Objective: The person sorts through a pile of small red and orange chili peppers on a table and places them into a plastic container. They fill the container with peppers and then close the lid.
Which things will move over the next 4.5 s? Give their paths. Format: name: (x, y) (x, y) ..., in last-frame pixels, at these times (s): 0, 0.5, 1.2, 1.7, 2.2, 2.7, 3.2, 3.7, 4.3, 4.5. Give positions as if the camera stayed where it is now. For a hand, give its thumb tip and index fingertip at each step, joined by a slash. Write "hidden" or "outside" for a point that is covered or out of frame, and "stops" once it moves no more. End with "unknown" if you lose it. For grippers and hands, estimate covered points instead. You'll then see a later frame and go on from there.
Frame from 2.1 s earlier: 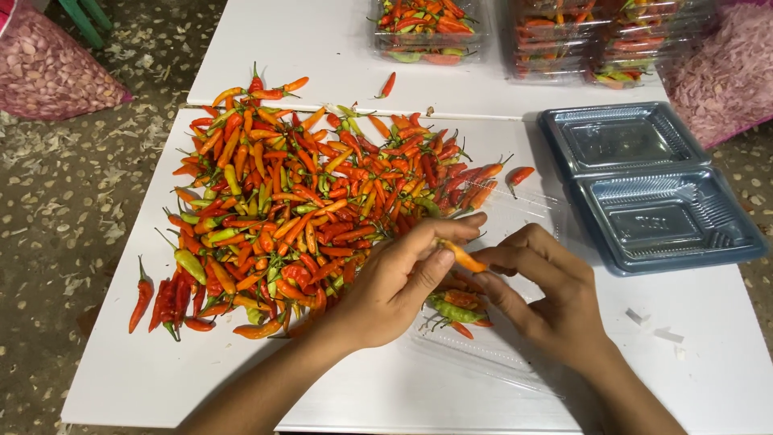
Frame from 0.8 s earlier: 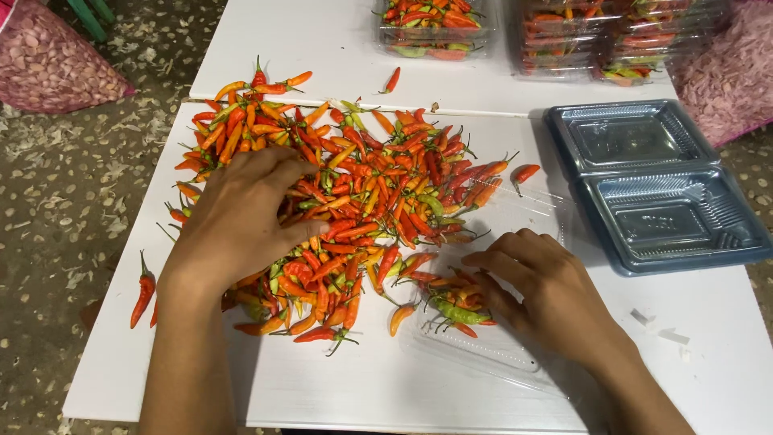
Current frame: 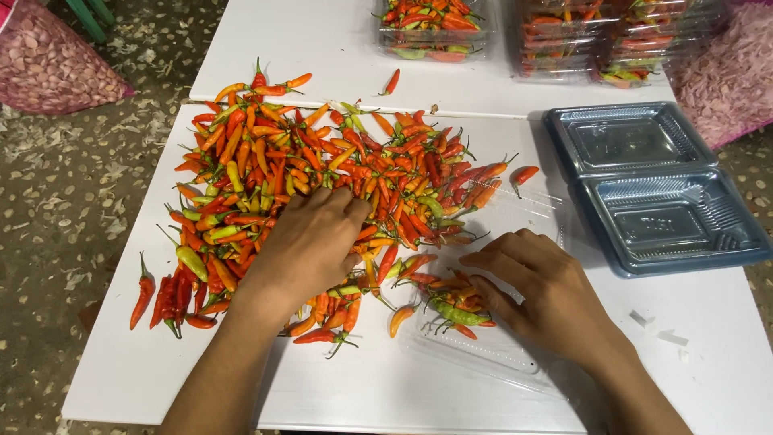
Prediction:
handful of chili peppers: hidden hidden hidden hidden hidden (353, 234) (362, 220) (363, 191) (389, 190) (432, 237)
slender orange chili pepper: hidden hidden hidden hidden hidden hidden hidden hidden (377, 196) (421, 254)
left hand: (355, 260)/(364, 213) (350, 240)/(358, 205) (357, 237)/(351, 210) (361, 246)/(351, 211) (360, 249)/(348, 227) (354, 255)/(355, 233) (355, 228)/(357, 220) (362, 202)/(360, 182) (370, 192)/(394, 174) (413, 235)/(453, 212)
right hand: (477, 280)/(463, 266) (477, 281)/(463, 264) (475, 280)/(465, 264) (477, 280)/(465, 266) (475, 279)/(464, 266) (475, 283)/(464, 266) (473, 285)/(461, 268) (474, 287)/(461, 269) (479, 278)/(468, 255) (488, 274)/(495, 228)

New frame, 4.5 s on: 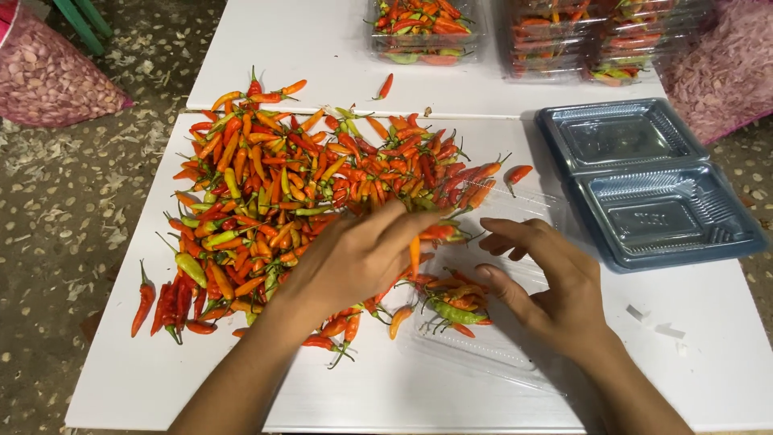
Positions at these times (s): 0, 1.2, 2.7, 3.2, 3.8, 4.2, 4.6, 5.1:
handful of chili peppers: (425, 237) (439, 255) (399, 266) (389, 253) (405, 262) hidden hidden hidden
small red chili pepper: hidden (476, 263) (448, 327) stops
orange-red chili pepper: (437, 231) (454, 245) (474, 258) (492, 242) hidden hidden hidden hidden
slender orange chili pepper: (414, 254) (427, 281) (408, 273) (400, 254) (410, 264) (435, 287) (469, 264) (494, 275)
left hand: (406, 236)/(445, 211) (419, 250)/(451, 241) (448, 265)/(440, 255) (436, 244)/(432, 230) (432, 243)/(447, 223) (426, 268)/(457, 239) (443, 253)/(454, 249) (446, 261)/(456, 267)
right hand: (481, 272)/(487, 226) (505, 256)/(500, 253) (494, 269)/(492, 253) (504, 262)/(499, 241) (486, 309)/(490, 289) (447, 331)/(429, 311) (496, 291)/(497, 277) (516, 289)/(519, 269)

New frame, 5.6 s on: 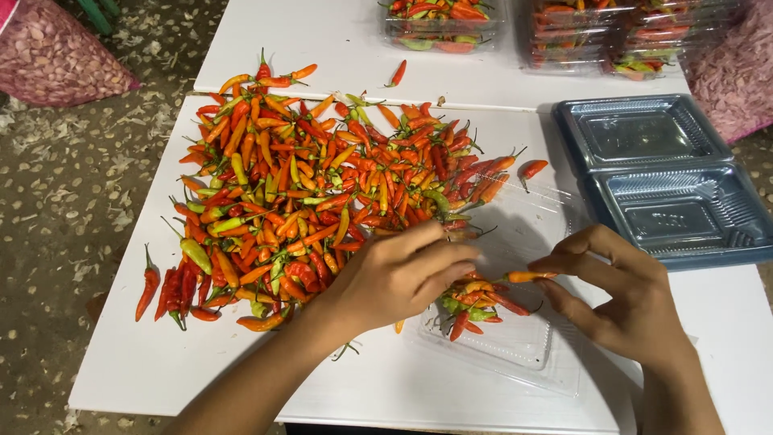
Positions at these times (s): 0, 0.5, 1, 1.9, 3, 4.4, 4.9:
slender orange chili pepper: (523, 277) hidden hidden hidden (515, 328) stops
wrinkled dark red chili pepper: hidden hidden (470, 281) (471, 290) (518, 261) (493, 324) (493, 324)
slender red chili pepper: hidden hidden hidden hidden hidden (462, 260) (488, 268)
left hand: (467, 264)/(475, 254) (472, 262)/(438, 289) (466, 245)/(439, 289) (474, 252)/(461, 283) (419, 203)/(433, 215) (461, 257)/(468, 239) (468, 259)/(479, 246)
right hand: (541, 286)/(529, 268) (505, 328)/(488, 308) (469, 326)/(448, 314) (480, 305)/(473, 281) (539, 268)/(541, 258) (517, 285)/(511, 270) (516, 283)/(518, 273)

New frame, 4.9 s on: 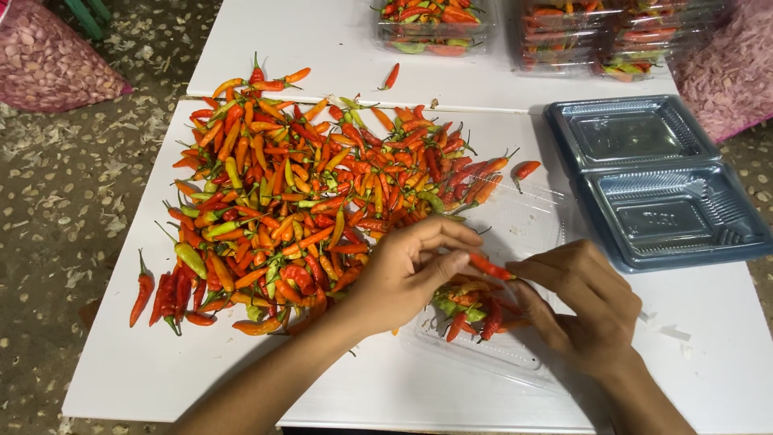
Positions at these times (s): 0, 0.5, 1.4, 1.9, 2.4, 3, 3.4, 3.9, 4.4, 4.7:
slender red chili pepper: (487, 266) (510, 256) (520, 277) (493, 303) (465, 330) stops
small orange chili pepper: hidden hidden hidden (417, 254) (459, 276) (505, 310) (520, 330) stops
handful of chili peppers: hidden hidden hidden hidden hidden (238, 125) (238, 125) (257, 134) (249, 125) (232, 104)
yellow chili pepper: hidden hidden hidden hidden hidden hidden hidden hidden (248, 120) (243, 98)
left hand: (467, 257)/(478, 244) (452, 239)/(466, 222) (476, 274)/(482, 252) (419, 248)/(453, 208) (474, 271)/(492, 247) (344, 173)/(352, 145) (279, 166)/(252, 100) (274, 162)/(270, 117) (252, 148)/(262, 124) (253, 112)/(259, 102)
right hand: (515, 281)/(516, 271) (534, 271)/(540, 262) (545, 285)/(545, 271) (496, 312)/(494, 300) (480, 341)/(454, 320) (529, 314)/(495, 308) (544, 299)/(499, 281) (523, 293)/(502, 278) (517, 290)/(505, 273) (516, 291)/(505, 274)

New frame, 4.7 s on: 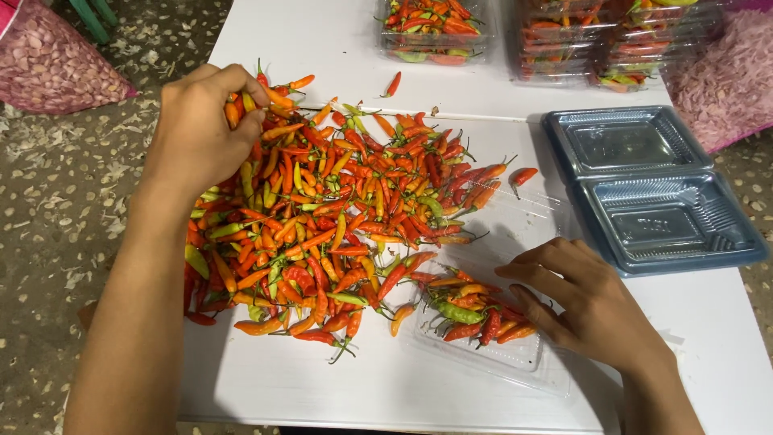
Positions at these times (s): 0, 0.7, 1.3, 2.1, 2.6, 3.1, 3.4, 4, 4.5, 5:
handful of chili peppers: (240, 109) (456, 268) (437, 263) (433, 254) (436, 257) (453, 301) (447, 281) (427, 258) (424, 255) (433, 271)
long red chili pepper: hidden (482, 257) (513, 259) (537, 256) (512, 294) stops
curved red chili pepper: hidden (483, 246) (460, 238) (450, 228) (454, 234) (488, 288) (489, 273) (541, 257) hidden hidden
smooth red chili pepper: hidden (460, 292) (442, 283) (437, 273) (440, 280) (460, 329) (459, 302) (440, 280) (451, 264) (474, 287)
yellow chili pepper: (249, 104) (465, 244) (442, 237) (432, 227) (436, 231) (471, 273) (460, 251) (432, 228) (427, 225) (447, 243)
left hand: (258, 117)/(264, 108) (475, 257)/(480, 246) (453, 251)/(454, 241) (441, 242)/(442, 227) (449, 250)/(447, 229) (480, 297)/(487, 260) (469, 269)/(471, 238) (450, 249)/(439, 208) (445, 242)/(439, 221) (460, 266)/(460, 240)
right hand: (511, 292)/(500, 277) (509, 292)/(516, 260) (540, 264)/(546, 264) (566, 255)/(572, 247) (540, 266)/(536, 265) (512, 300)/(500, 284) (517, 288)/(513, 276) (585, 252)/(584, 232) (530, 291)/(528, 280) (502, 327)/(499, 277)

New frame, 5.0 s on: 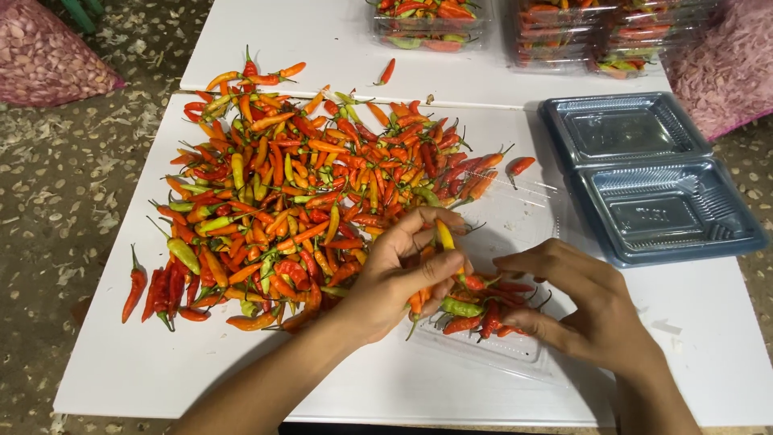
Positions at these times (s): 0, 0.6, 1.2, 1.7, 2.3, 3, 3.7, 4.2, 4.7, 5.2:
handful of chili peppers: (430, 266) (397, 239) (412, 249) (441, 286) (440, 290) (428, 271) (415, 251) (420, 278) (406, 250) (414, 277)
smooth red chili pepper: (472, 282) (498, 275) (499, 337) (499, 337) (499, 337) (499, 337) (499, 337) (499, 337) hidden hidden
yellow chili pepper: (444, 236) (399, 197) (428, 205) (487, 284) (504, 288) (508, 314) (514, 349) (514, 349) (514, 349) hidden
long orange chili pepper: hidden hidden hidden hidden hidden hidden (499, 277) (495, 273) (475, 316) (466, 325)
left hand: (458, 260)/(457, 233) (413, 216)/(410, 173) (433, 228)/(430, 186) (491, 297)/(476, 278) (466, 278)/(467, 275) (477, 256)/(457, 284) (460, 254)/(470, 245) (470, 271)/(458, 272) (432, 231)/(456, 234) (432, 228)/(468, 241)
right hand: (501, 321)/(497, 270) (526, 292)/(518, 267) (529, 355)/(513, 328) (508, 306)/(505, 264) (519, 303)/(507, 280) (490, 352)/(466, 317) (539, 312)/(534, 302) (534, 344)/(527, 287) (502, 327)/(496, 317) (478, 348)/(456, 312)

